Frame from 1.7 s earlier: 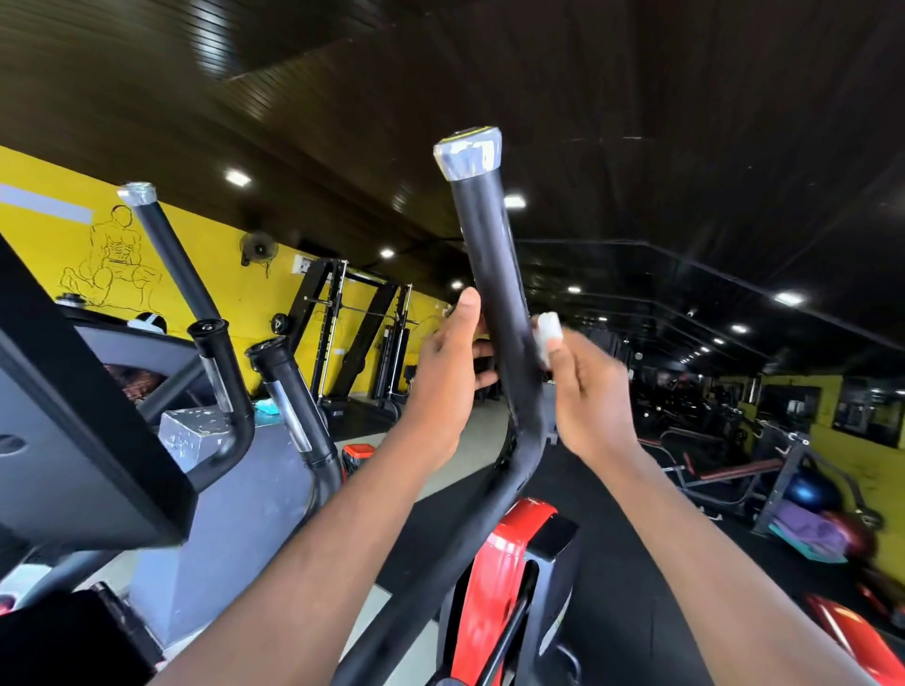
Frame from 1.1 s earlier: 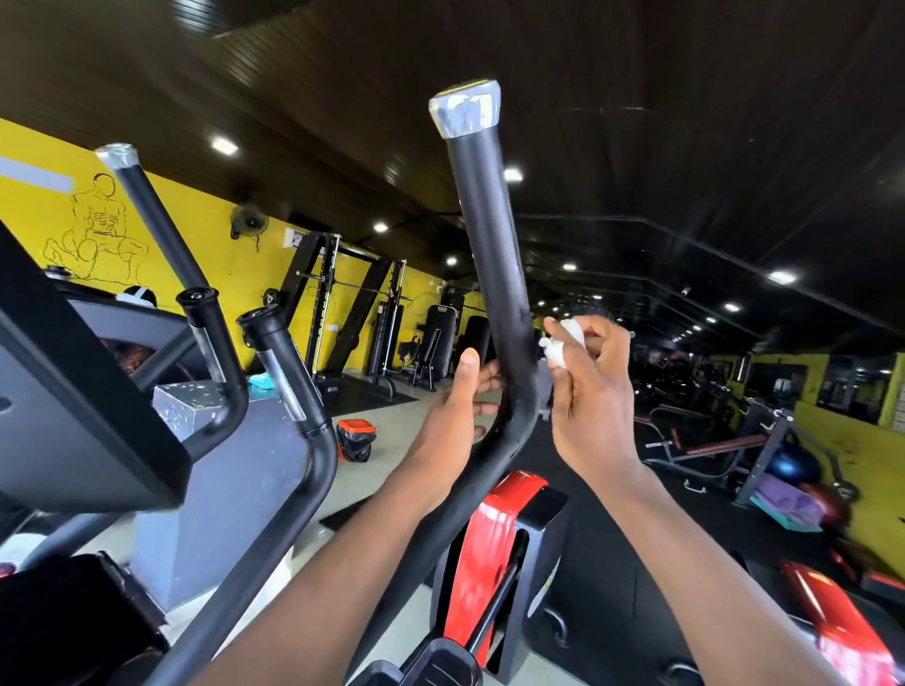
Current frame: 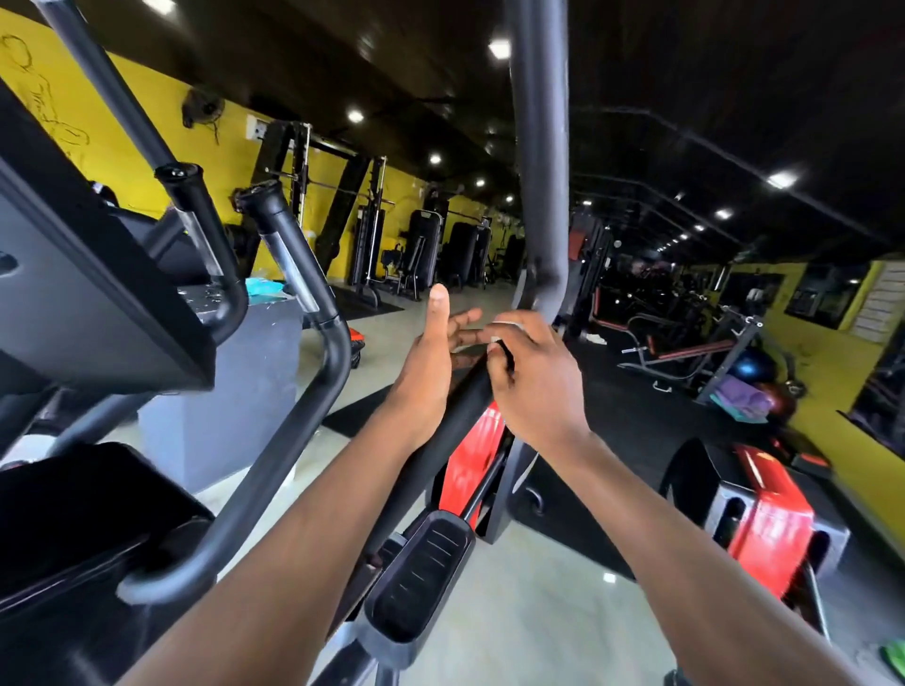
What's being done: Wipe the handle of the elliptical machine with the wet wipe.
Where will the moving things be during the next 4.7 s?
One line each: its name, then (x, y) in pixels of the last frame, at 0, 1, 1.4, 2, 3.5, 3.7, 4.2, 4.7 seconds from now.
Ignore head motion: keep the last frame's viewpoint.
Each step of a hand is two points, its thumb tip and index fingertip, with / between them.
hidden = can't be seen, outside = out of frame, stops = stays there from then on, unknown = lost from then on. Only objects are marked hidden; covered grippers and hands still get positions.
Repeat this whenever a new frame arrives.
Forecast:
white wet wipe: (496, 337) (413, 434) (427, 464) (562, 474) (349, 347) (341, 344) (346, 273) (298, 221)
left hand: (434, 294)/(488, 315) (367, 371)/(419, 413) (418, 424)/(428, 437) (557, 471)/(558, 465) (355, 352)/(356, 349) (343, 348)/(357, 349) (371, 258)/(357, 267) (292, 243)/(263, 240)
right hand: (494, 349)/(481, 340) (429, 457)/(407, 449) (453, 483)/(435, 447) (570, 481)/(583, 453) (354, 349)/(350, 336) (342, 343)/(339, 333) (348, 272)/(343, 265) (307, 237)/(290, 218)

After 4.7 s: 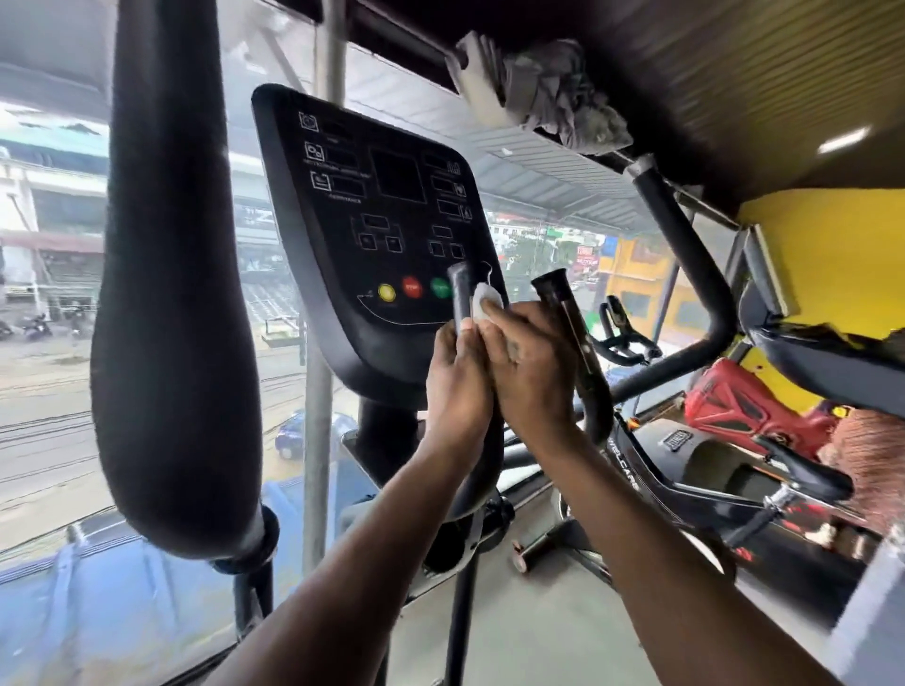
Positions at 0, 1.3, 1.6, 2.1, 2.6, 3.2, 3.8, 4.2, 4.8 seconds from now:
white wet wipe: (485, 300) (496, 283) (448, 260) (466, 267) (487, 275) (482, 334) (483, 341) (473, 332) (470, 360)
left hand: (471, 321)/(490, 322) (417, 315)/(458, 329) (415, 313)/(480, 316) (405, 274)/(443, 280) (400, 277)/(444, 288) (467, 307)/(479, 310) (496, 341)/(438, 288) (508, 338)/(447, 300) (461, 306)/(471, 317)
right hand: (487, 317)/(486, 297) (463, 327)/(477, 284) (442, 327)/(441, 280) (438, 274)/(446, 281) (478, 324)/(481, 278) (476, 339)/(487, 308) (537, 337)/(462, 339) (515, 355)/(517, 330) (498, 350)/(477, 323)

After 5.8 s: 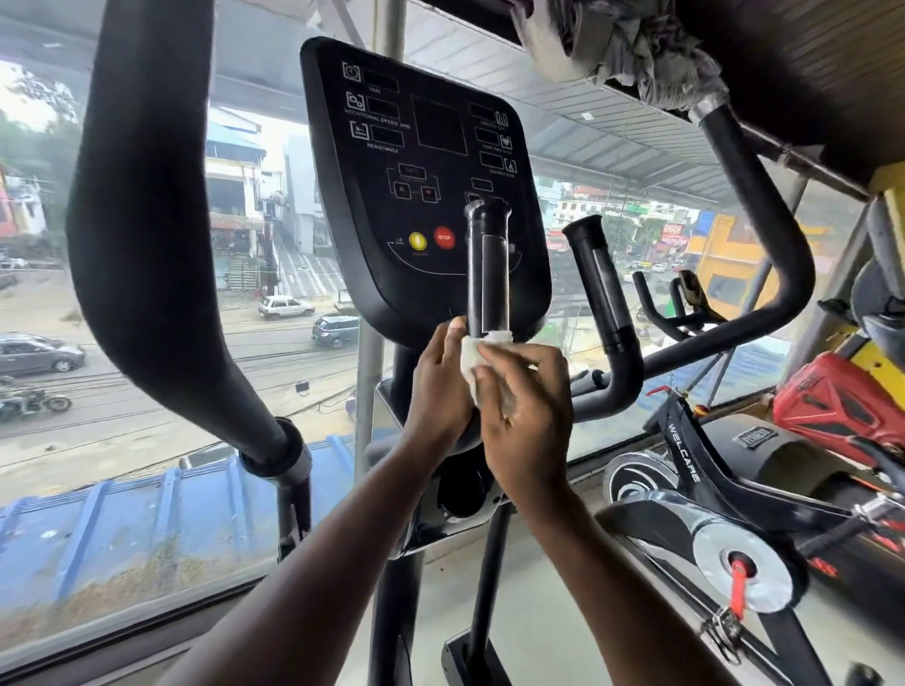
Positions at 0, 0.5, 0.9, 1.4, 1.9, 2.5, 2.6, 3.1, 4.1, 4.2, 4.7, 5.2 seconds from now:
white wet wipe: (481, 355) (466, 384) (455, 397) (456, 426) (449, 411) (418, 427) (399, 431) hidden hidden hidden hidden (433, 424)
left hand: (460, 317)/(489, 340) (445, 383)/(458, 397) (443, 381)/(442, 390) (432, 402)/(451, 431) (427, 413)/(456, 426) (395, 424)/(425, 429) (383, 425)/(412, 435) (374, 433)/(401, 439) (385, 436)/(403, 446) (380, 438)/(400, 443) (390, 433)/(414, 439) (432, 441)/(427, 413)
right hand: (487, 363)/(485, 342) (483, 377)/(477, 358) (517, 364)/(510, 345) (486, 352)/(456, 363) (487, 364)/(451, 370) (486, 380)/(458, 407) (487, 383)/(456, 409) (474, 398)/(433, 425) (473, 399)/(433, 428) (474, 398)/(433, 426) (473, 396)/(430, 427) (434, 446)/(469, 456)

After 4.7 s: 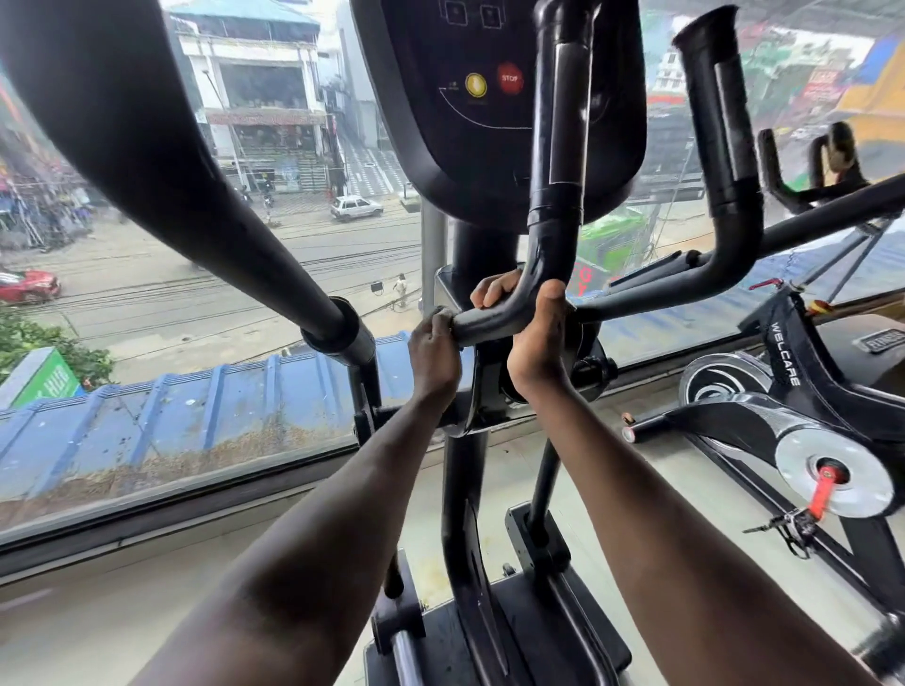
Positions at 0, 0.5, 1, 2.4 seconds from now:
white wet wipe: hidden (490, 300) (585, 223) (561, 251)
left hand: (447, 315)/(472, 322) (489, 319)/(484, 290) (523, 219)/(567, 271) (548, 220)/(585, 254)
right hand: (535, 264)/(486, 303) (489, 321)/(528, 334) (585, 263)/(584, 206) (564, 284)/(579, 243)

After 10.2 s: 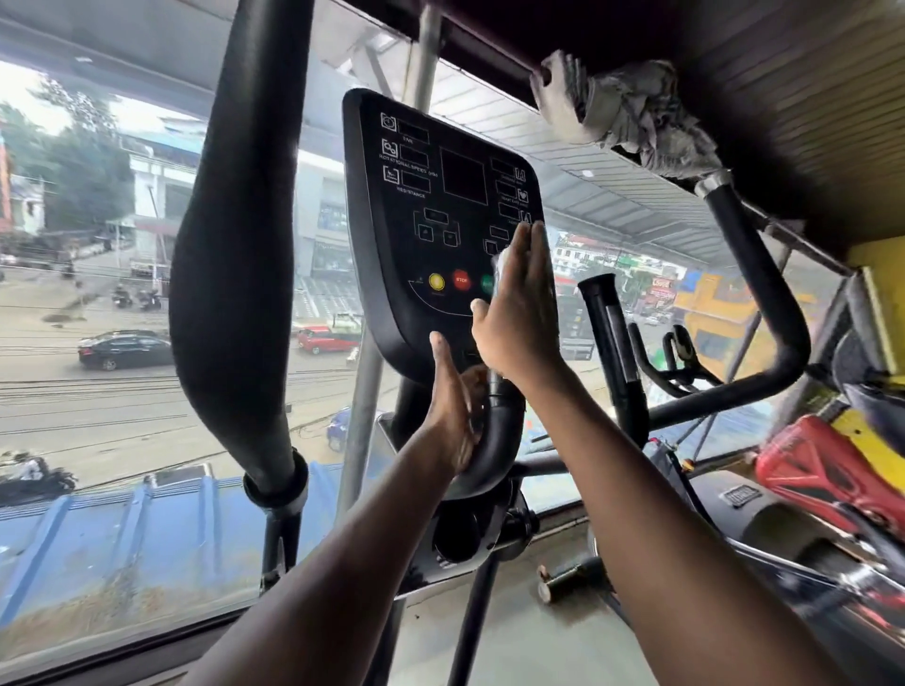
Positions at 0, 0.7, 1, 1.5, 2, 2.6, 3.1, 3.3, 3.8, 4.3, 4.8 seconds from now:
white wet wipe: (501, 265) (488, 340) (496, 255) hidden hidden (523, 442) (585, 434) (648, 389) (654, 385) (611, 302) (606, 296)
left hand: (437, 328)/(510, 365) (444, 338)/(503, 358) (438, 333)/(529, 368) (472, 313)/(492, 331) (470, 307)/(471, 318) (466, 405)/(495, 444) (566, 366)/(552, 356) (677, 387)/(642, 370) (655, 352)/(659, 357) (561, 263)/(600, 304) (555, 263)/(586, 303)
right hand: (477, 302)/(523, 233) (450, 385)/(473, 392) (473, 296)/(477, 262) (494, 226)/(486, 266) (490, 292)/(476, 318) (499, 419)/(492, 425) (596, 416)/(577, 400) (652, 386)/(661, 378) (664, 376)/(671, 366) (630, 303)/(615, 300) (610, 316)/(614, 290)

